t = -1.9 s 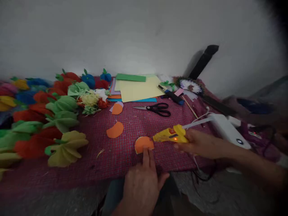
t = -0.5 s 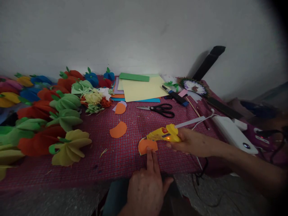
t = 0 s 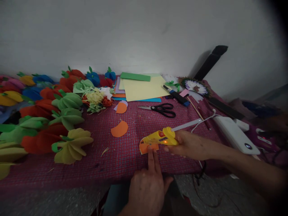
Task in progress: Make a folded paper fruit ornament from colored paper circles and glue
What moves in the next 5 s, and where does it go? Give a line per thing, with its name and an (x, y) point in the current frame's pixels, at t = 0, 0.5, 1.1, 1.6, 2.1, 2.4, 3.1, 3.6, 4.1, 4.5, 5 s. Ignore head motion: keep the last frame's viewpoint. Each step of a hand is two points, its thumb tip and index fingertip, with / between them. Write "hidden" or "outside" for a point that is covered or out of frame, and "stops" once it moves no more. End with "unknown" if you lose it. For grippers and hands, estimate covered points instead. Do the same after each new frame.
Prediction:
yellow hot glue gun: (162, 137) (163, 143) (166, 147) (171, 144) (175, 142) (177, 141) (178, 152) stops
folded orange paper circle: (120, 130) (120, 130) (120, 130) (120, 130) (120, 130) (123, 127) (119, 131) (138, 130) (155, 143) (154, 146) (151, 144)
left hand: (164, 177)/(155, 152) (164, 176)/(156, 153) (163, 176)/(155, 155) (162, 173)/(155, 153) (121, 141)/(121, 134) (122, 128)/(120, 127) (114, 126)/(114, 128) (134, 128)/(131, 130) (145, 147)/(142, 154) (133, 149)/(137, 143) (132, 153)/(140, 149)
right hand: (166, 149)/(173, 154) (167, 155)/(175, 158) (171, 161)/(174, 162) unknown

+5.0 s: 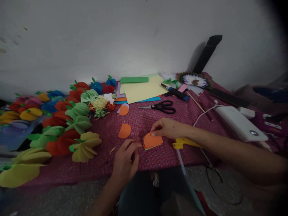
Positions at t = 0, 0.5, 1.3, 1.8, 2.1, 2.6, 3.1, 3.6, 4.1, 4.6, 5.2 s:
left hand: (136, 149)/(143, 146) (136, 154)/(147, 148) (137, 155)/(149, 147) (138, 154)/(149, 148) (138, 154)/(148, 148) (138, 153)/(147, 148) (139, 151)/(143, 145) (142, 152)/(148, 145) (144, 153)/(149, 151) (148, 161)/(152, 150) (155, 167)/(152, 150)
right hand: (152, 135)/(151, 136) (152, 136)/(151, 137) (151, 138)/(150, 137) (151, 138)/(151, 138) (152, 138)/(152, 136) (155, 137)/(155, 135) (156, 139)/(156, 137) (157, 141)/(156, 140) (158, 142)/(156, 141) (158, 151)/(154, 156) (166, 151)/(155, 149)

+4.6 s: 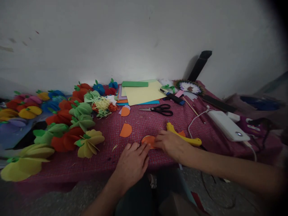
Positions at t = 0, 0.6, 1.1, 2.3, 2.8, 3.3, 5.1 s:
yellow hot glue gun: (177, 133) (177, 133) (177, 133) (180, 134) (178, 131) (166, 134) (159, 138)
left hand: (148, 157)/(152, 147) (155, 161)/(151, 147) (149, 150)/(154, 145) (147, 165)/(150, 157) (150, 161)/(149, 148) (162, 169)/(159, 151) (154, 169)/(153, 152)
right hand: (157, 148)/(153, 153) (165, 148)/(154, 147) (185, 143)/(175, 135) (187, 138)/(179, 134) (181, 140)/(180, 144) (170, 143)/(169, 143) (164, 148)/(161, 147)

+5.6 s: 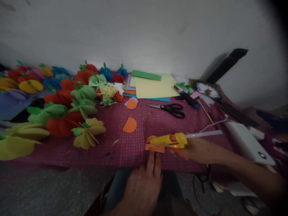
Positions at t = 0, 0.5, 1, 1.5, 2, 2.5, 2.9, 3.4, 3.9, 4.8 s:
yellow hot glue gun: (171, 141) (172, 138) (174, 136) (179, 135) (183, 137) (187, 140) (190, 145) (193, 150) (192, 148) (183, 138)
right hand: (172, 152)/(173, 153) (172, 148)/(172, 148) (174, 146)/(173, 146) (179, 146)/(176, 145) (183, 147)/(181, 147) (188, 151)/(186, 151) (193, 156)/(190, 157) (197, 163)/(193, 164) (197, 161)/(193, 162) (185, 148)/(183, 150)

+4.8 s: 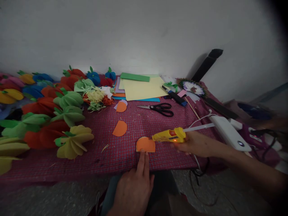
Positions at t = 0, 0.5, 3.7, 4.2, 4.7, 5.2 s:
yellow hot glue gun: (171, 136) (165, 135) (159, 144) (166, 142) (169, 137) (171, 134)
left hand: (147, 174)/(147, 155) (146, 175)/(148, 156) (146, 176)/(147, 156) (146, 176)/(146, 156) (131, 166)/(133, 149) (123, 129)/(120, 117)
right hand: (172, 146)/(172, 147) (167, 146)/(165, 145) (165, 153)/(165, 155) (167, 155)/(166, 156) unknown

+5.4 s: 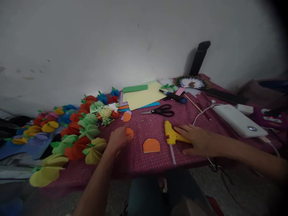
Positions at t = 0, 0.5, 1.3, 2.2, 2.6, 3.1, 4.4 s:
folded orange paper circle: (129, 134) (149, 138) (152, 146) stops
left hand: (129, 135)/(128, 128) (142, 137)/(143, 141) (141, 145)/(139, 143) (143, 148)/(139, 138) (144, 148)/(139, 137) (144, 149)/(139, 136) (144, 148)/(141, 135)
right hand: (182, 148)/(173, 128) (148, 139)/(148, 138) (150, 143)/(152, 143) (151, 144)/(152, 144) (151, 143)/(151, 144) (151, 144)/(152, 143) (161, 150)/(159, 152)

